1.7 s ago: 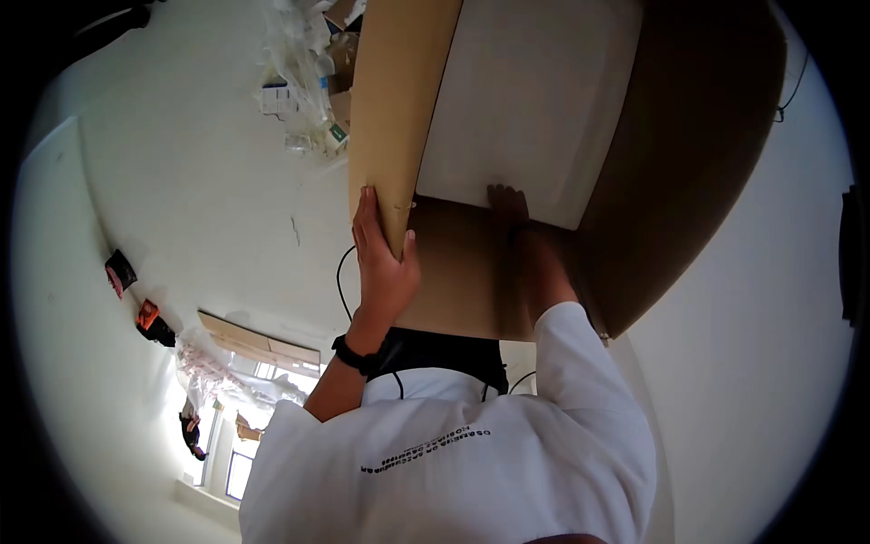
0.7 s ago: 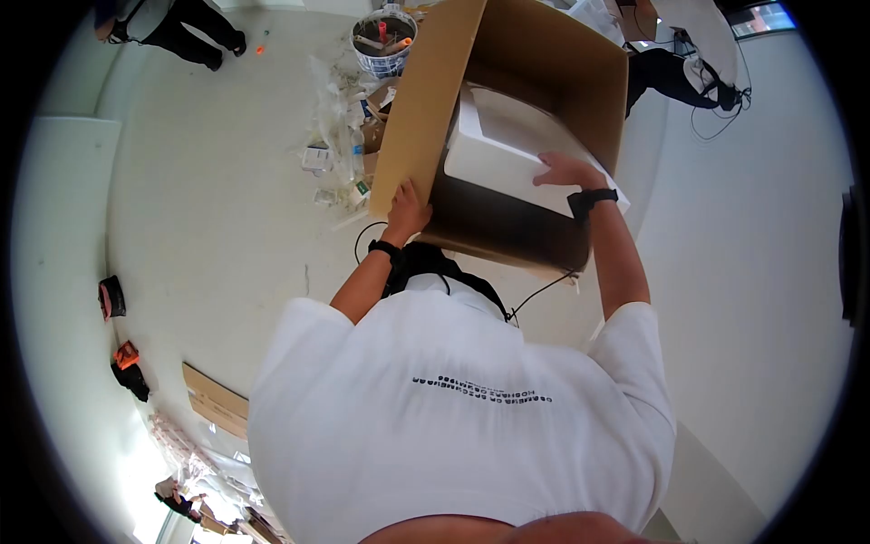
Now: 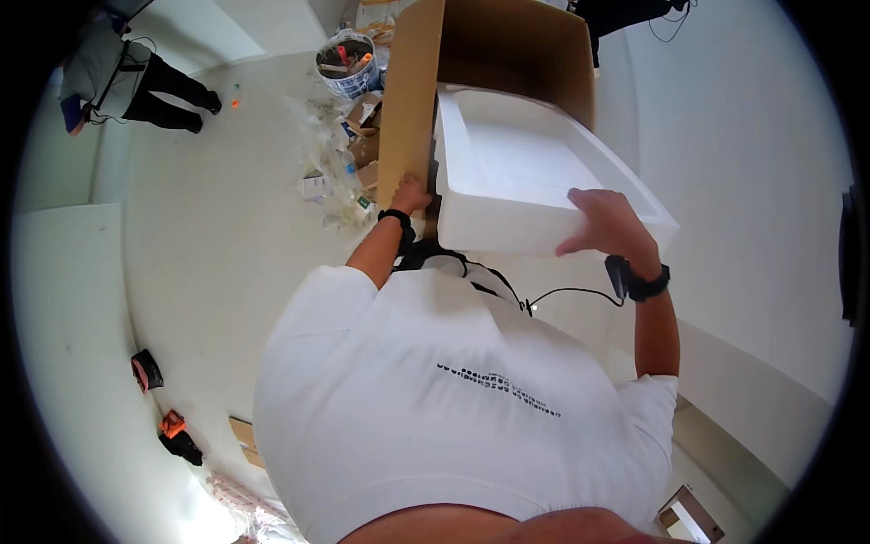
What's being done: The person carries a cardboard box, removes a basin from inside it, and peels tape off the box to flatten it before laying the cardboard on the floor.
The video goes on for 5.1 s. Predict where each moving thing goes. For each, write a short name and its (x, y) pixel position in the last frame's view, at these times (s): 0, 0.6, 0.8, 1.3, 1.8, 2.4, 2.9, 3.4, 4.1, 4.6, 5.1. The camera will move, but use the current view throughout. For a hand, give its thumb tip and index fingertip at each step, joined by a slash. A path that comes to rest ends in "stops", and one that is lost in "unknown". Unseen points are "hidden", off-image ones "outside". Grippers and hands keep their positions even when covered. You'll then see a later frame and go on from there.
large brown cardboard box: (489, 82) (427, 111) (410, 113) (463, 143) (443, 139) (448, 151) (510, 112) (510, 112) (510, 112) (534, 74) (505, 85)
white foam basin-shaped tray: (537, 174) (578, 141) (585, 81) outside outside (421, 14) (414, 49) (433, 66) (431, 69) (420, 85) (378, 134)
left hand: (427, 197)/(403, 174) (428, 186)/(419, 168) (426, 182)/(420, 156) (425, 191)/(431, 164) (410, 188)/(413, 156) (417, 198)/(392, 170) (363, 162)/(370, 153) (374, 150)/(378, 155) (367, 148)/(370, 155) (356, 143)/(359, 151) (326, 211)/(335, 213)
right hand: (566, 248)/(586, 213) (627, 310)/(678, 251) (639, 275)/(693, 216) (544, 86)/(583, 44) (505, 90)/(533, 51) (437, 97)/(447, 69) (400, 163)/(388, 139) (489, 155)/(492, 146) (565, 203)/(561, 215) (531, 201)/(530, 195) (538, 187)/(536, 189)

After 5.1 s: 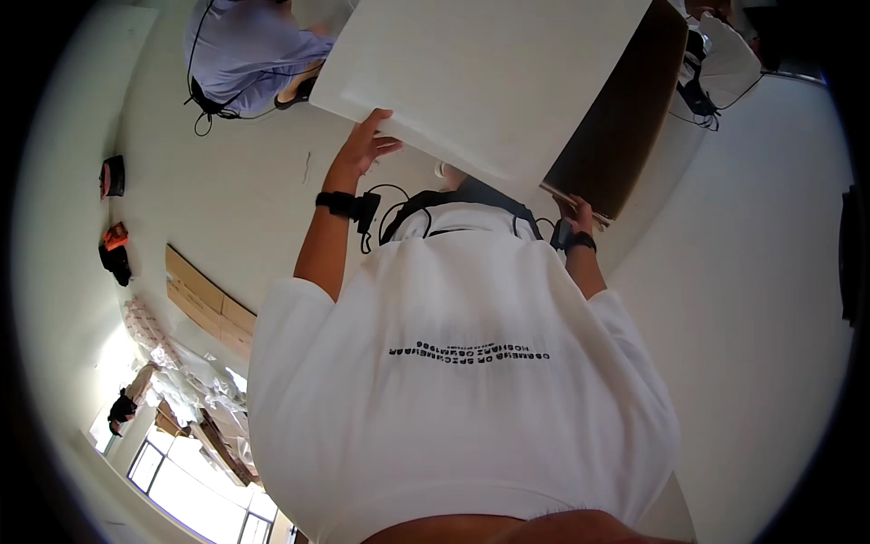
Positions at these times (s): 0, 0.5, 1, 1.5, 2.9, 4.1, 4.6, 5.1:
large brown cardboard box: (618, 116) (607, 148) (580, 158) (619, 222) (623, 297) (684, 404) (648, 419) (647, 426)
white foam basin-shaped tray: (476, 68) (406, 155) (351, 157) (371, 154) (364, 195) stops
left hand: (389, 113)/(392, 116) (349, 259)/(359, 250) (343, 270)/(358, 255) (355, 266)/(374, 250) (410, 260)/(403, 267) (623, 326)/(622, 314) (609, 366)/(601, 356) (622, 395)/(620, 382)
right hand: (572, 195)/(568, 193) (595, 218)/(596, 213) (596, 227)/(595, 222) (598, 284)/(599, 279) (572, 352)/(575, 350) (643, 358)/(648, 356) (606, 379)/(603, 370) (612, 382)/(610, 374)

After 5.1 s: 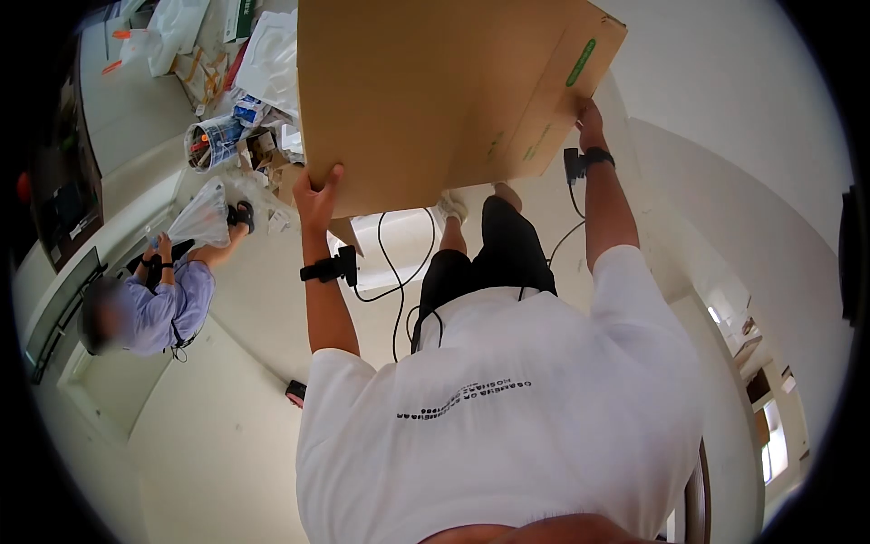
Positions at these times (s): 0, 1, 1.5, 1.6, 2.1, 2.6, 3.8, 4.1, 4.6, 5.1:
large brown cardboard box: (446, 95) (357, 172) (315, 177) (306, 178) (283, 183) (294, 169) (294, 131) stops
left hand: (337, 165)/(330, 162) (285, 232)/(301, 232) (304, 206)/(294, 197) (304, 204)/(294, 193) (293, 227)/(269, 207) (318, 210)/(293, 191) (327, 156)/(296, 137) (328, 152)/(297, 134) (329, 142)/(300, 123) (334, 139)/(306, 120)
right hand: (580, 98)/(576, 95) (568, 181)/(606, 166) (317, 193)/(323, 155) (293, 191)/(293, 166) (280, 194)/(275, 176) (290, 189)/(286, 174) (293, 115)/(299, 87) (297, 108)/(301, 82) (301, 95)/(295, 73) (305, 93)/(303, 74)

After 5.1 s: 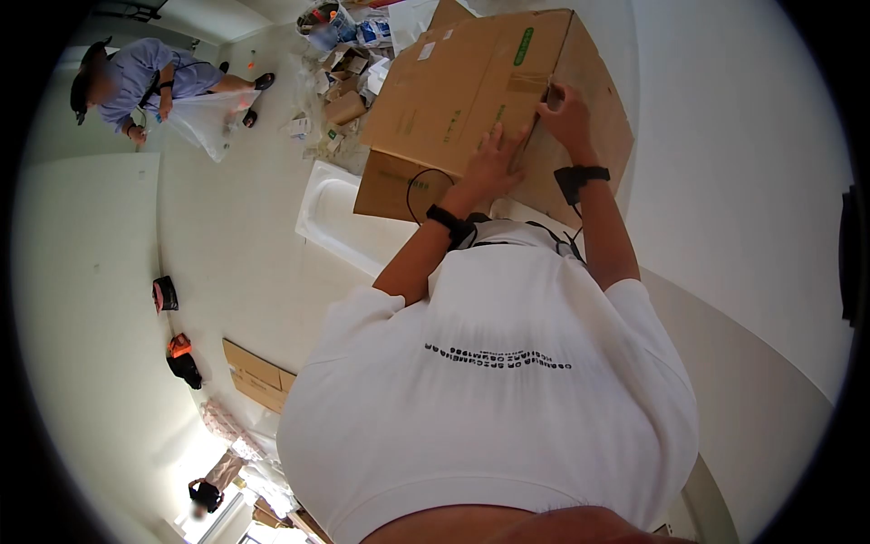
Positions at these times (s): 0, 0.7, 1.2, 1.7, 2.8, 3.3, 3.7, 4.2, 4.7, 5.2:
large brown cardboard box: (496, 116) (498, 118) (500, 120) (499, 128) (535, 216) (564, 212) (570, 208) (572, 202) (563, 204) (569, 208)
clear packing tape strip: hidden hidden hidden hidden (557, 177) (557, 177) (557, 177) (566, 156) (555, 155) (554, 178)
left hand: (525, 173)/(525, 128) (534, 182)/(537, 139) (538, 189)/(545, 147) (536, 174)/(542, 150) (533, 204)/(522, 183) (547, 193)/(549, 178) (551, 183)/(563, 171) (555, 168)/(567, 153) (549, 179)/(558, 166) (543, 186)/(558, 174)
right hand: (541, 102)/(556, 86) (551, 108)/(566, 96) (557, 113)/(571, 105) (554, 132)/(562, 109) (569, 180)/(562, 176) (583, 184)/(577, 178) (584, 171)/(576, 167) (587, 184)/(585, 176) (573, 175)/(573, 169) (569, 209)/(574, 202)

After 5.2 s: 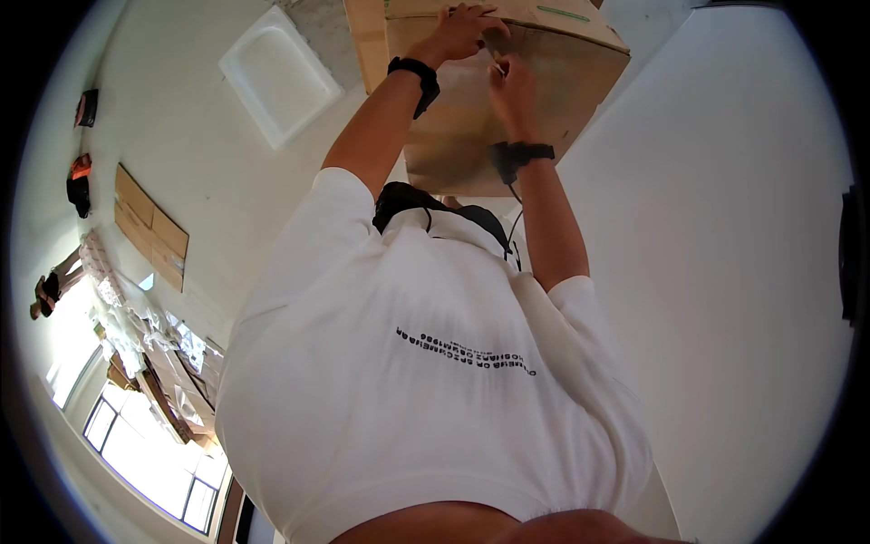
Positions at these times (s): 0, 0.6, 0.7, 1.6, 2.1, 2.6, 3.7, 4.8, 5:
large brown cardboard box: (496, 79) (499, 93) (500, 94) (516, 104) (523, 102) (530, 100) (516, 81) (523, 58) (523, 63)
clear packing tape strip: (495, 54) (493, 57) (488, 57) (506, 69) (514, 65) (522, 61) (526, 53) (558, 30) (557, 37)
left hand: (476, 43)/(500, 36) (487, 47)/(494, 37) (486, 48)/(495, 37) (514, 36)/(521, 28) unknown
right hand: (494, 69)/(504, 65) (501, 80)/(506, 84) (500, 82)/(505, 86) (511, 97)/(517, 97) unknown

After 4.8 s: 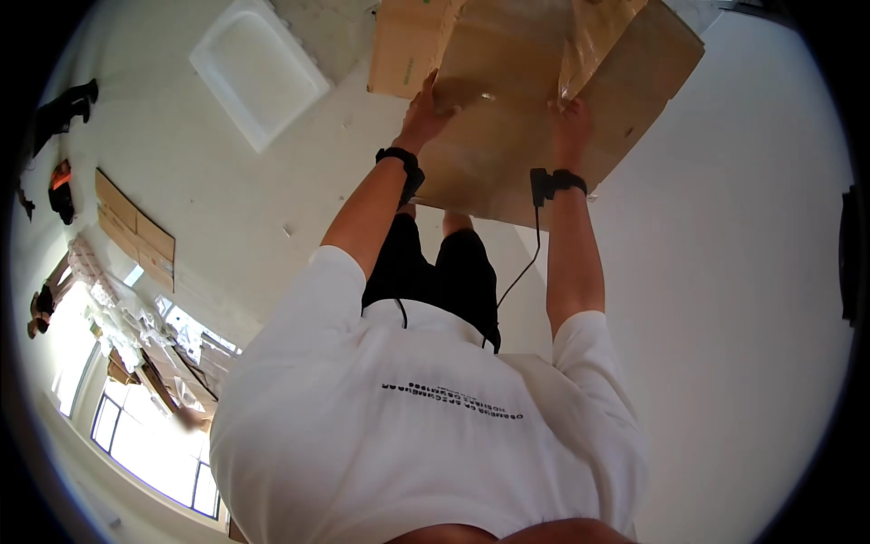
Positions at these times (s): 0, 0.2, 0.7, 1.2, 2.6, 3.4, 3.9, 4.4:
large brown cardboard box: (537, 95) (537, 102) (540, 106) (544, 116) (525, 132) (519, 137) (506, 136) (502, 162)
clear packing tape strip: (582, 52) (579, 58) (577, 64) (570, 74) (510, 188) (507, 184) (479, 177) (486, 180)
left hand: (458, 108)/(434, 70) (459, 121)/(436, 82) (496, 129)/(522, 105) (505, 115)/(534, 102) (454, 138)/(433, 124) (475, 179)/(474, 167) (471, 175)/(466, 167) (466, 181)/(472, 162)
right hand: (555, 99)/(566, 98) (550, 103)/(565, 102) (553, 111)/(559, 111) (555, 112)/(560, 108) (510, 183)/(514, 181) (519, 194)/(529, 182) (490, 182)/(503, 176) (501, 179)/(503, 181)

